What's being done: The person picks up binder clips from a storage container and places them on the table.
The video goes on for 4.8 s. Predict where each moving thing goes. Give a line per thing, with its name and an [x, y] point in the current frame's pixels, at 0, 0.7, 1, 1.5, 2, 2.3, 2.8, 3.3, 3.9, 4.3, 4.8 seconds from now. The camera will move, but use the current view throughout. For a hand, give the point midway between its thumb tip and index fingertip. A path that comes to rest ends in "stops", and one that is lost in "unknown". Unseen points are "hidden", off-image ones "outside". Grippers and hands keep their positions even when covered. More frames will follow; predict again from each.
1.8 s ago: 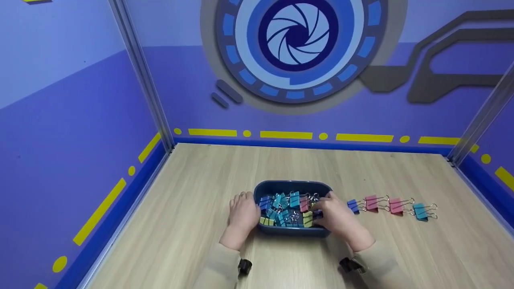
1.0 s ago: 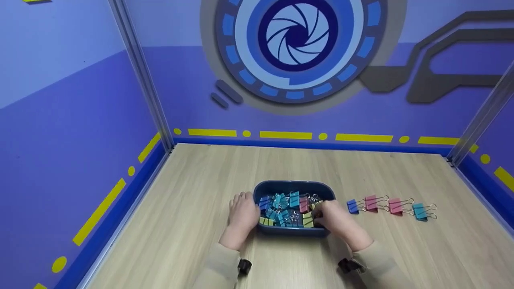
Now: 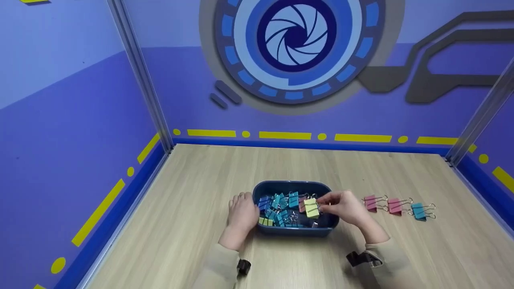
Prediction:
yellow binder clip: [312, 208] [345, 201] [350, 211] [343, 220] stops
blue binder clip: hidden [319, 209] [319, 209] [319, 209] [319, 209] [319, 209] [319, 209] [308, 218] stops
right hand: [321, 208] [354, 202] [358, 212] [350, 218] [351, 220] [350, 207] [326, 207] [318, 214] [319, 215] [312, 218] [313, 220]

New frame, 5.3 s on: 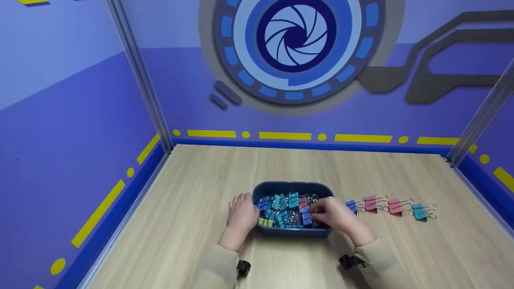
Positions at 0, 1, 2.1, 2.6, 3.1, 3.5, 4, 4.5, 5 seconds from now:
blue binder clip: [306, 216] [346, 203] [363, 223] stops
yellow binder clip: [316, 206] [316, 206] [316, 206] [316, 206] [316, 206] [316, 206] [313, 216] [307, 218] [306, 219]
right hand: [313, 217] [351, 203] [370, 223] [371, 218] [342, 196] [320, 198] [324, 207] [318, 213] [318, 221]

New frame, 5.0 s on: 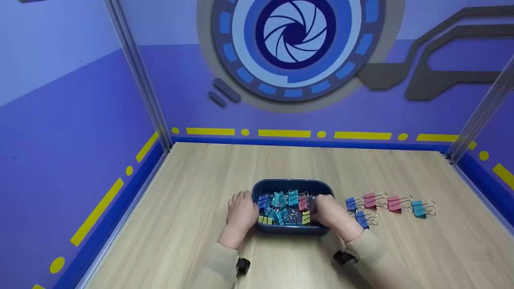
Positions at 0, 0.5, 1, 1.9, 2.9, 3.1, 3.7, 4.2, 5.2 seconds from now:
yellow binder clip: [306, 217] [305, 214] [309, 207] [359, 200] [384, 221] stops
right hand: [318, 218] [314, 215] [318, 210] [366, 203] [393, 223] [391, 223] [391, 221] [380, 200] [317, 195]

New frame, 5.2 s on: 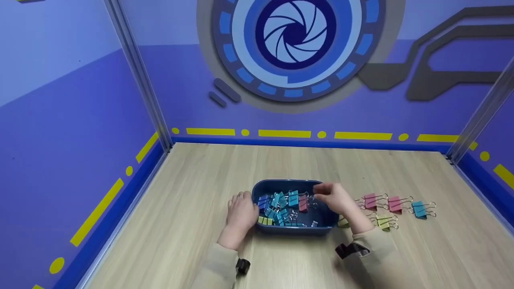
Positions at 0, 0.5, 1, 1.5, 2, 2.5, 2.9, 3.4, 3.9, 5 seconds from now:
pink binder clip: [303, 203] [303, 205] [303, 208] [303, 207] [316, 203] [347, 197] [386, 197] [417, 212] [409, 222] [404, 224]
right hand: [317, 196] [312, 206] [310, 209] [311, 208] [325, 203] [355, 198] [395, 198] [426, 212] [417, 222] [412, 219]

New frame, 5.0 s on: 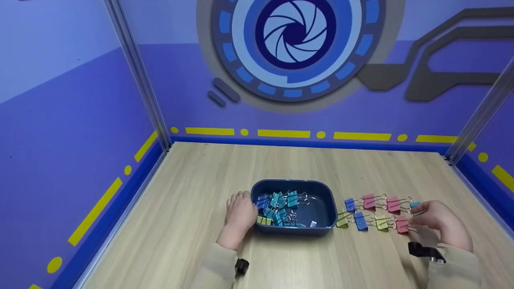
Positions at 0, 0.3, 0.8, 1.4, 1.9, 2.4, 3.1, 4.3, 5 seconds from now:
large teal binder clip: [292, 198] [292, 198] [292, 198] [292, 198] [292, 198] [292, 198] [294, 199] [324, 194] [389, 210]
right hand: [411, 219] [410, 203] [381, 189] [331, 192] [310, 197] [303, 199] [303, 200] [334, 195] [400, 210]

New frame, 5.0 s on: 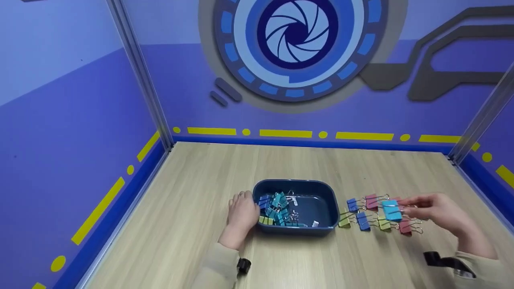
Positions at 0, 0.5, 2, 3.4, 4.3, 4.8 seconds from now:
large teal binder clip: [391, 210] [436, 225] [430, 230] stops
teal binder clip: [292, 225] [292, 225] [292, 225] [292, 224] [304, 210] [299, 209]
right hand: [402, 210] [447, 225] [434, 209] [300, 214] [313, 204] [306, 204]

